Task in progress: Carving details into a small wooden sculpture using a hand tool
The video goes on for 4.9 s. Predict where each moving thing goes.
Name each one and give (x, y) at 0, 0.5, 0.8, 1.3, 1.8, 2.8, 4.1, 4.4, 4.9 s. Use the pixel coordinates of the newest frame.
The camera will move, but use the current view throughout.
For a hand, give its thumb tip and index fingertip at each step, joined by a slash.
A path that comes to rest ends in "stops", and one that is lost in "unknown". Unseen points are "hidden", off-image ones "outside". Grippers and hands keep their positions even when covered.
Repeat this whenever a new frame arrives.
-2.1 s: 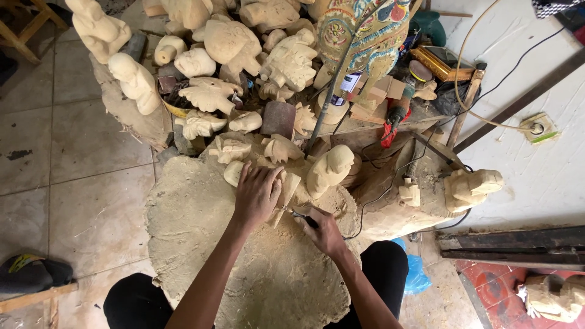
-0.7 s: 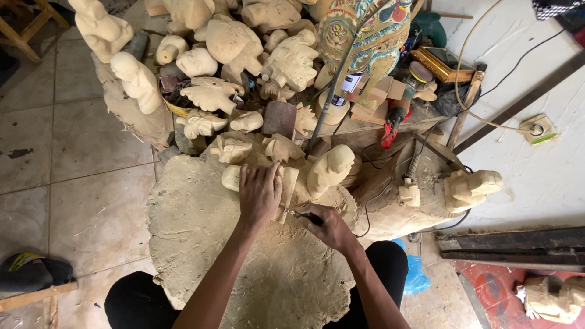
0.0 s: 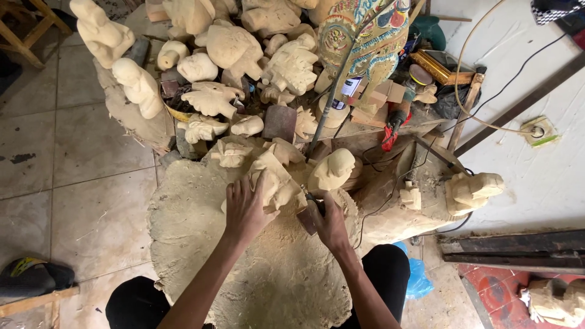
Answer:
black corded rotary carving tool: (318, 205) (312, 204) (313, 202) (310, 203) (310, 202) (306, 201) (306, 205) stops
left hand: (276, 213)/(264, 170) (284, 207)/(267, 156) (283, 212)/(278, 156) (287, 211)/(276, 164) stops
right hand: (307, 204)/(310, 196) (302, 203)/(304, 198) (305, 202)/(307, 193) (304, 203)/(302, 196) (303, 201)/(304, 194) (297, 200)/(298, 197) (296, 204)/(298, 200) stops

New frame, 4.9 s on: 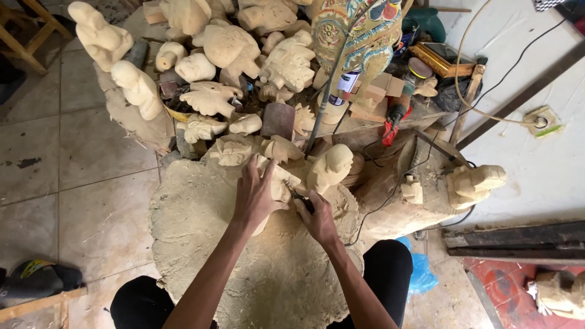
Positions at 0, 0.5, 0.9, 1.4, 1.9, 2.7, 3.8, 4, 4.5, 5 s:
right hand: (294, 202)/(295, 197) (296, 200)/(296, 195) (296, 200)/(296, 194) (301, 197)/(302, 190) (297, 196)/(299, 189) (296, 194)/(298, 188) stops

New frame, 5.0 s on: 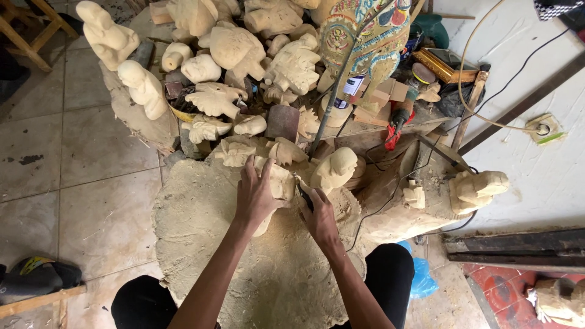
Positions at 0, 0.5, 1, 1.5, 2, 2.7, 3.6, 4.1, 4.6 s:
right hand: (300, 200)/(299, 187) (297, 201)/(296, 185) (301, 201)/(300, 186) (298, 201)/(299, 185) (298, 201)/(298, 187) (296, 206)/(295, 196) (297, 204)/(294, 194) (299, 205)/(297, 197) (289, 207)/(287, 197)

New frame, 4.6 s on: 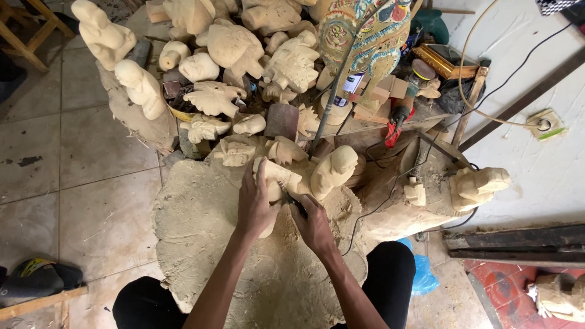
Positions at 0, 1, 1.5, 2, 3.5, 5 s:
small pale wooden figure with square base: (272, 189) (281, 186) (282, 181) stops
black corded rotary carving tool: (299, 207) (311, 206) (307, 206) stops
left hand: (284, 202)/(265, 156) (294, 206)/(277, 157) (288, 199)/(282, 160) (285, 199)/(283, 159) (285, 200)/(281, 160) (286, 199)/(276, 158)
right hand: (290, 207)/(287, 196) (302, 207)/(301, 199) stops

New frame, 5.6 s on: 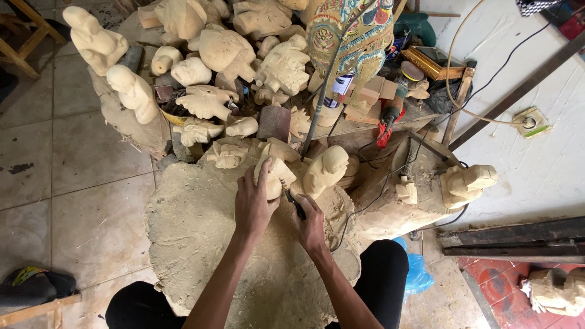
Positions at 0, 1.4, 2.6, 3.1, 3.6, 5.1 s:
left hand: (279, 200)/(268, 159) (272, 196)/(253, 160) (273, 198)/(261, 162) (274, 197)/(260, 162) (274, 199)/(263, 159) (274, 197)/(267, 156)
right hand: (293, 205)/(290, 196) (291, 198)/(289, 186) (288, 208)/(285, 199) (294, 210)/(291, 197) (295, 217)/(292, 199) (299, 206)/(295, 187)

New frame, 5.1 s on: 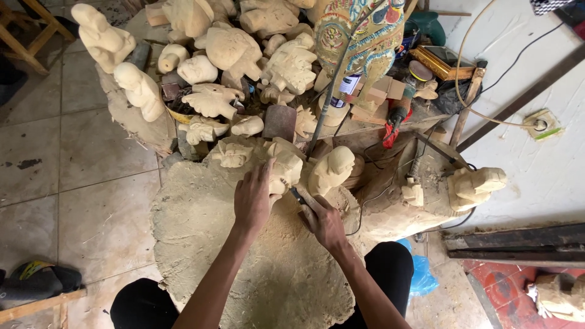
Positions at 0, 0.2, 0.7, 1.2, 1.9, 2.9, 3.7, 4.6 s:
left hand: (278, 197)/(272, 156) (278, 196)/(272, 156) (278, 198)/(272, 157) (278, 197)/(270, 157) (275, 197)/(267, 157) (269, 201)/(265, 158) (275, 203)/(260, 165) (287, 193)/(273, 162)
right hand: (304, 207)/(299, 187) (305, 206)/(299, 188) (304, 205)/(299, 188) (300, 206)/(298, 188) (292, 214)/(289, 197) (298, 211)/(296, 195) (299, 211)/(300, 195) (297, 214)/(300, 192)

